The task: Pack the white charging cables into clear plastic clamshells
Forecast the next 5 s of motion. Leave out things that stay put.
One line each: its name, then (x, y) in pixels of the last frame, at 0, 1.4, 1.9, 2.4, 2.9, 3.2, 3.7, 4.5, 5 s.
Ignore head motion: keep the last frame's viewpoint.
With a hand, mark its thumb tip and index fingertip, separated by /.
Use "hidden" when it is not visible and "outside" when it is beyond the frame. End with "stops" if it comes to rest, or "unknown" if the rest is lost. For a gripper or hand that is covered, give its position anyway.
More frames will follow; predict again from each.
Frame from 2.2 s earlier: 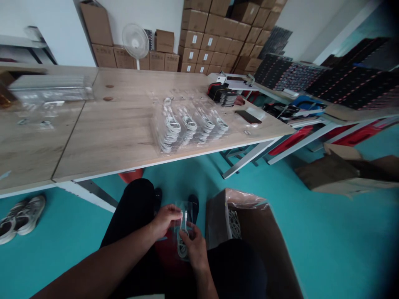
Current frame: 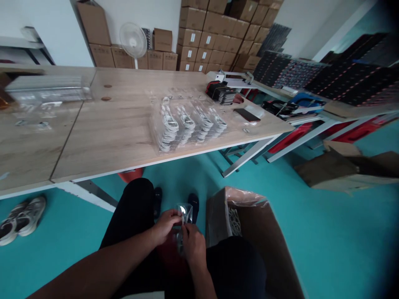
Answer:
clear plastic clamshell: (183, 228) (180, 229) (181, 231) (179, 229) (181, 225) (180, 226) (181, 231) (179, 242) (182, 240)
coiled white charging cable: (181, 235) (180, 239) (180, 241) (178, 239) (179, 235) (178, 234) (177, 241) (175, 251) (177, 249)
left hand: (185, 218)/(183, 216) (183, 214)/(180, 215) (183, 216)/(181, 216) (183, 214)/(178, 214) (184, 216)/(184, 212) (183, 218)/(184, 209) (183, 226)/(188, 213) (187, 236)/(189, 223) (185, 235)/(188, 222)

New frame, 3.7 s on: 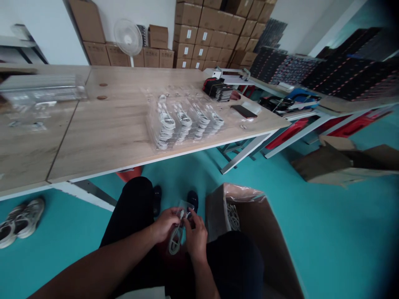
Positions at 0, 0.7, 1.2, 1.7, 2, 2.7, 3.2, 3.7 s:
clear plastic clamshell: (180, 228) (178, 238) (181, 236) (181, 231) (177, 220) (173, 222) (174, 220) (175, 218)
coiled white charging cable: (176, 237) (175, 246) (177, 245) (179, 239) (175, 228) (175, 231) (176, 228) (176, 225)
left hand: (182, 222)/(186, 210) (186, 232)/(188, 219) (184, 231)/(187, 218) (184, 222)/(185, 209) (179, 209)/(178, 200) (178, 206)/(175, 204) (178, 205)/(175, 200) (177, 205)/(176, 200)
right hand: (186, 218)/(188, 209) (189, 225)/(189, 225) (191, 219)/(197, 213) (192, 218)/(193, 212) (176, 232)/(182, 217) (178, 234)/(178, 217) stops

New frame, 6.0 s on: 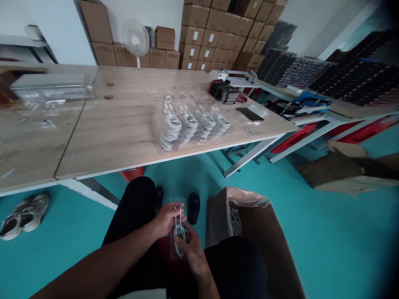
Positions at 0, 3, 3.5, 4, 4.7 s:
clear plastic clamshell: (179, 228) (143, 140) stops
coiled white charging cable: (180, 237) (144, 143) stops
coiled white charging cable: (168, 100) hidden (156, 40) (198, 237) (204, 235)

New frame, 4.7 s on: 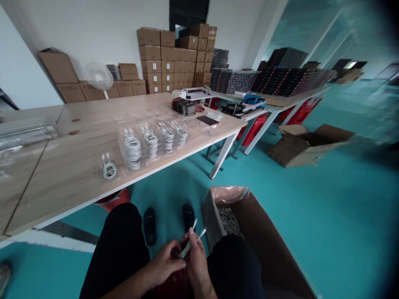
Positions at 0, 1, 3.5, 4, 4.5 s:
coiled white charging cable: (190, 243) (182, 235) hidden hidden (180, 244)
clear plastic clamshell: hidden hidden outside (32, 172) (163, 225)
left hand: (187, 259)/(181, 255) (172, 232)/(169, 249) (12, 167)/(13, 162) (49, 180)/(62, 177) (180, 261)/(182, 266)
right hand: (192, 228)/(188, 239) (191, 228)/(185, 226) unknown

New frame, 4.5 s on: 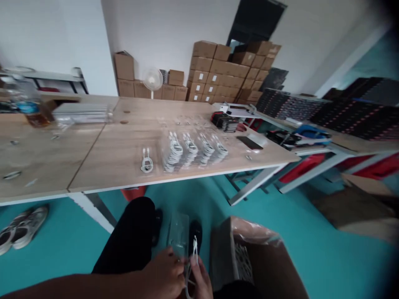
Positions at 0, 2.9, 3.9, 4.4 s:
coiled white charging cable: (191, 266) (177, 259) (176, 256) (173, 258)
clear plastic clamshell: (178, 237) (177, 249) (173, 247) (171, 249)
left hand: (189, 286)/(190, 292) (182, 239)/(179, 239) (174, 226)/(171, 226) (176, 229)/(173, 230)
right hand: (190, 259)/(188, 260) (183, 251)/(178, 255) (179, 262)/(182, 253) (173, 264)/(175, 265)

